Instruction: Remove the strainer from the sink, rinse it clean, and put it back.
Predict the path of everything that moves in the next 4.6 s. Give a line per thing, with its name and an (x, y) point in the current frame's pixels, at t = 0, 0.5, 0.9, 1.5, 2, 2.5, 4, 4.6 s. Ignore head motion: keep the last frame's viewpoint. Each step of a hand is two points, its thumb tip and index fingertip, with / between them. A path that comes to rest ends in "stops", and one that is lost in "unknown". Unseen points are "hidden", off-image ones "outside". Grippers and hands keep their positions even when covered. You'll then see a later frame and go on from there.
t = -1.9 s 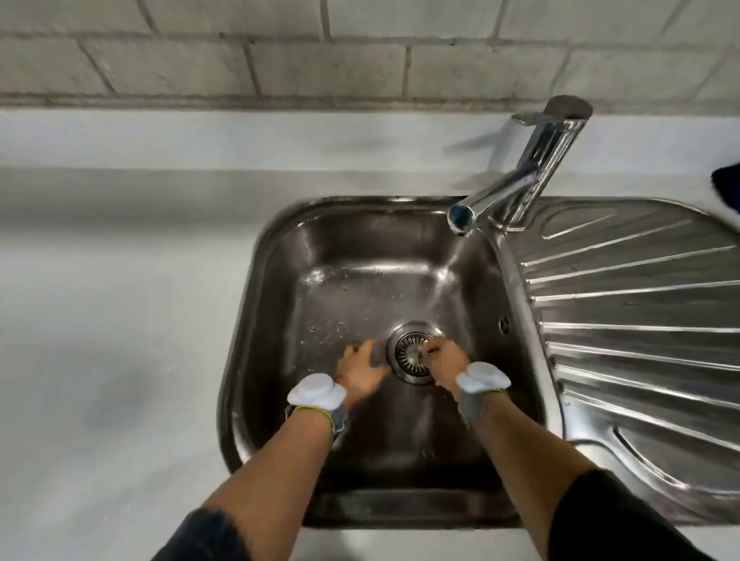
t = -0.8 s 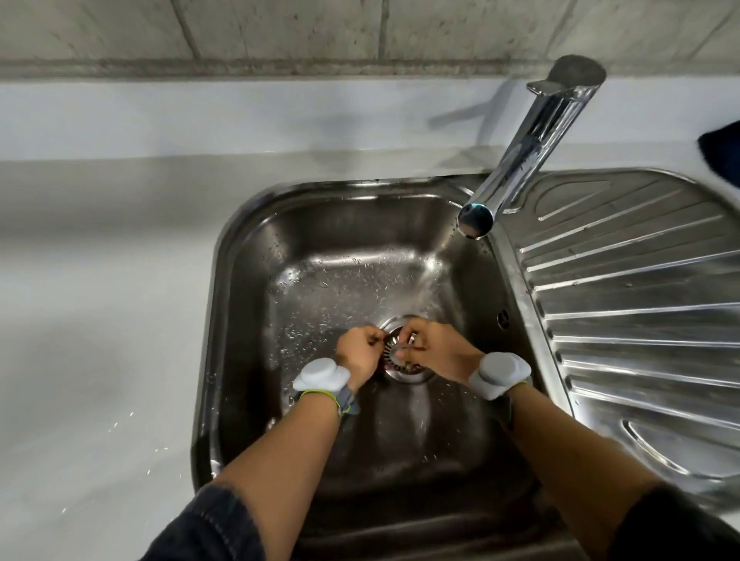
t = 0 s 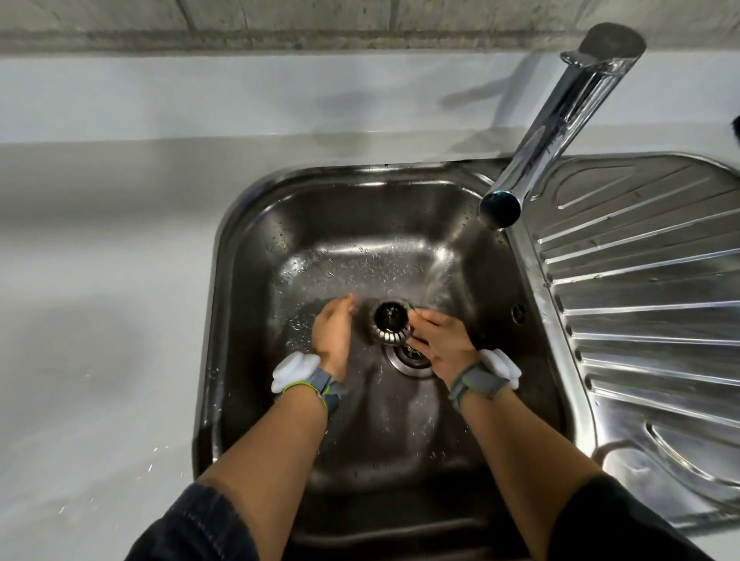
round metal sink strainer: (392, 320) (403, 320) (396, 302) (394, 315) (421, 320) (417, 333) (433, 325) (405, 308)
chrome faucet lever: (600, 51) (600, 51) (600, 51) (600, 51) (582, 60) (622, 19) (643, 43) (643, 43)
left hand: (351, 297)/(359, 297) (359, 343)/(351, 307) (358, 359)/(345, 314) (383, 282)/(392, 307) (403, 326)/(406, 310) (404, 330)/(404, 322) (416, 313)/(424, 302) (392, 293)/(398, 280)
right hand: (407, 313)/(405, 308) (417, 316)/(417, 314) (414, 310)/(415, 308) (405, 334)/(409, 329) (564, 76)/outside (613, 79)/outside (656, 69)/(703, 9) (564, 202)/(579, 167)

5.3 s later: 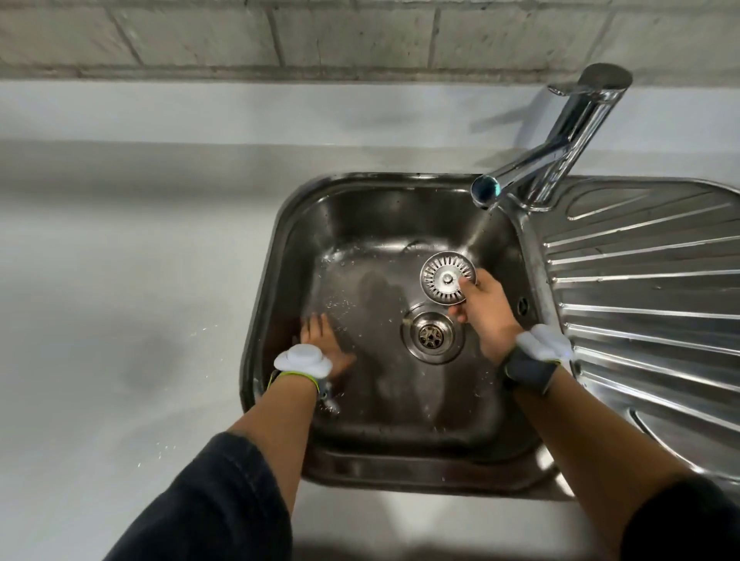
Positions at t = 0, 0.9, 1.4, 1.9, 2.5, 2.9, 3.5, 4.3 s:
round metal sink strainer: (447, 278) (466, 264) (462, 266) (452, 297) (455, 291) (424, 291) (426, 298) (434, 294)
chrome faucet lever: (590, 82) (590, 82) (590, 82) (590, 82) (591, 66) (599, 66) stops
left hand: (355, 351)/(319, 312) (429, 347)/(413, 305) (442, 242)/(460, 269) (436, 290)/(443, 297) (436, 295)/(441, 297) (419, 286)/(413, 296) (412, 295)/(417, 288) (421, 275)/(428, 269)
right hand: (461, 277)/(452, 280) (478, 265)/(471, 266) (473, 271)/(464, 273) (580, 157)/(618, 117) (591, 23)/(565, 47) (472, 285)/(463, 278) (438, 302)/(436, 293) (445, 317)/(447, 304)

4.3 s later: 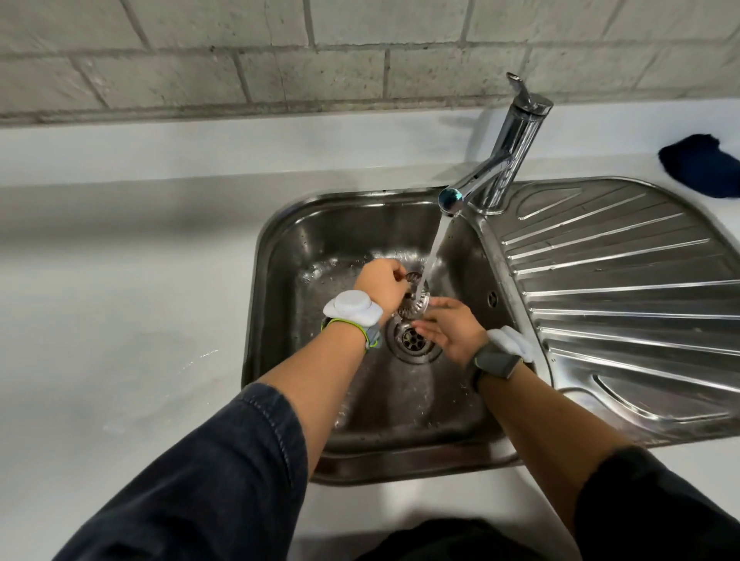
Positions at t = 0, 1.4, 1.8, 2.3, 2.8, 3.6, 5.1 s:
round metal sink strainer: (414, 297) (429, 307) (391, 301) (423, 319) (428, 286) (421, 278) (416, 332)
left hand: (401, 281)/(406, 275) (410, 298)/(416, 294) (376, 288)/(379, 280) (410, 305)/(409, 300) (415, 274)/(431, 271) (411, 265)/(418, 260) (408, 336)/(407, 326)
right hand: (426, 318)/(427, 305) (442, 318)/(445, 306) (417, 306)/(409, 298) (430, 300)/(422, 296) (531, 164)/(536, 142) (457, 270)/(454, 250) (425, 333)/(427, 325)

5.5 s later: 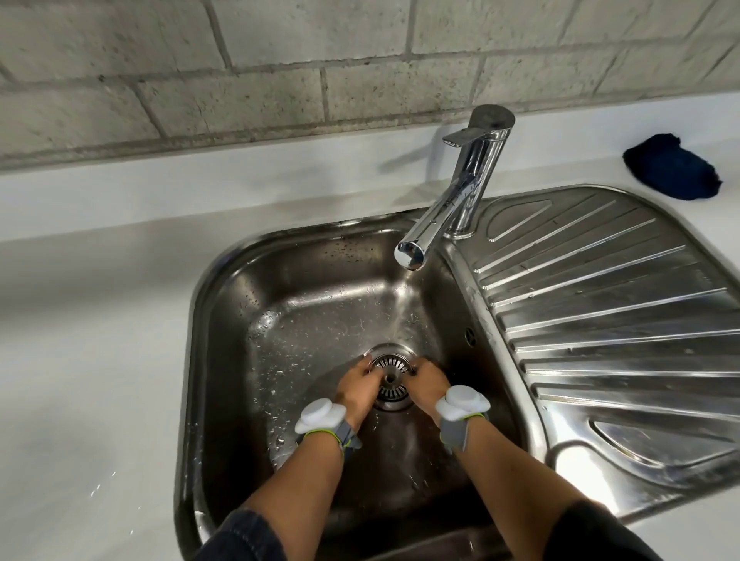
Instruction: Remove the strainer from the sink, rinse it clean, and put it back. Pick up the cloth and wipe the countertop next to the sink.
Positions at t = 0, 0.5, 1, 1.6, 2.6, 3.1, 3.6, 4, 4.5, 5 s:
dark blue cloth: (671, 168) (671, 168) (671, 168) (671, 168) (665, 173) (652, 207) (573, 236) (381, 380) outside outside
left hand: (387, 371)/(381, 358) (393, 363)/(376, 351) (396, 339)/(396, 328) (583, 252)/(565, 224) (679, 170)/(667, 149) (646, 197)/(645, 174) (600, 237)/(571, 226) (379, 384)/(364, 334) outside outside
right hand: (401, 374)/(402, 374) (395, 377)/(401, 371) (403, 356)/(403, 335) (622, 245)/(619, 217) (685, 169)/(699, 151) (683, 190)/(672, 179) (589, 240)/(583, 221) (405, 397)/(381, 323) outside (73, 543)/(68, 524)

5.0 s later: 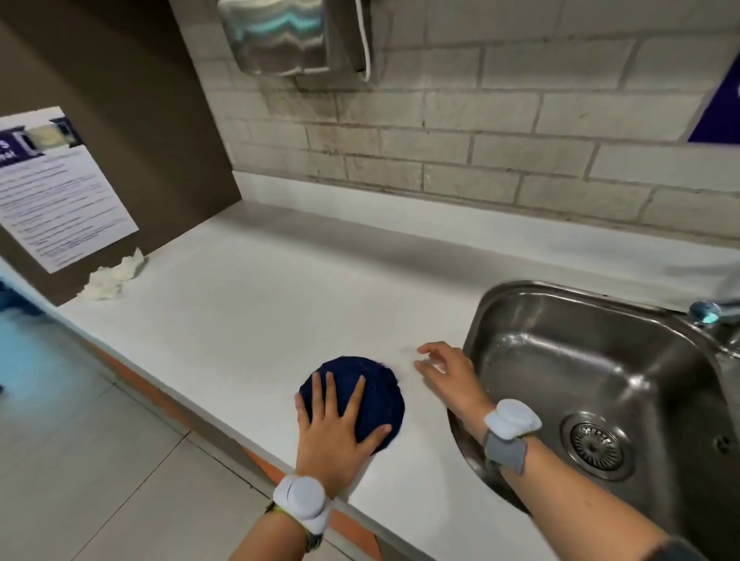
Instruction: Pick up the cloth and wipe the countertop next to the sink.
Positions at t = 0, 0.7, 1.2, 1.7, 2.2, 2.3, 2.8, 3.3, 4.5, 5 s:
dark blue cloth: (351, 403) (433, 343) (347, 384) (433, 342) (409, 375) (406, 381) (381, 360) (393, 357) (387, 442) (445, 481)
left hand: (389, 426)/(359, 372) (461, 356)/(460, 327) (364, 414)/(373, 371) (459, 346)/(459, 319) (420, 365)/(434, 346) (406, 353)/(422, 338) (327, 341)/(341, 324) (327, 345)/(345, 326) (307, 359)/(314, 345) (291, 367)/(297, 352)
right hand: (415, 365)/(415, 356) (451, 377)/(461, 364) (453, 360)/(458, 369) (461, 363)/(458, 366) (461, 354)/(467, 358) (432, 347)/(449, 336) (343, 360)/(355, 331) (356, 356)/(367, 330) (355, 449)/(356, 410) (437, 471)/(436, 437)

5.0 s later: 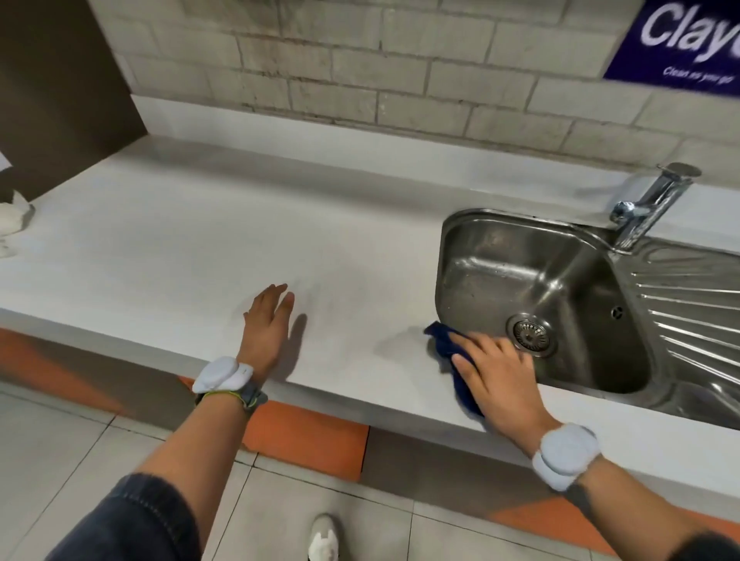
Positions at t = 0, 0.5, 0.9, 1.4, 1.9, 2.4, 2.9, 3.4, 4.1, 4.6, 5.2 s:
dark blue cloth: (460, 364) (310, 312) (423, 267) (344, 256) (358, 270) (369, 194) (494, 209) (397, 230) (318, 293) (316, 306) (311, 335)
left hand: (290, 297)/(288, 285) (274, 256)/(282, 252) (324, 246)/(328, 238) (312, 210)/(317, 206) (333, 199)/(335, 197) (343, 187)/(337, 179) (339, 193)/(338, 187) (323, 211)/(327, 206) (265, 263)/(280, 255) (258, 268)/(275, 261) (278, 290)/(292, 275)
right hand: (457, 355)/(446, 333) (278, 320)/(274, 297) (421, 249)/(426, 247) (311, 259)/(319, 242) (342, 269)/(346, 253) (346, 192)/(348, 178) (486, 204)/(497, 198) (374, 226)/(377, 211) (283, 298)/(294, 274) (281, 308)/(294, 282) (276, 346)/(281, 318)

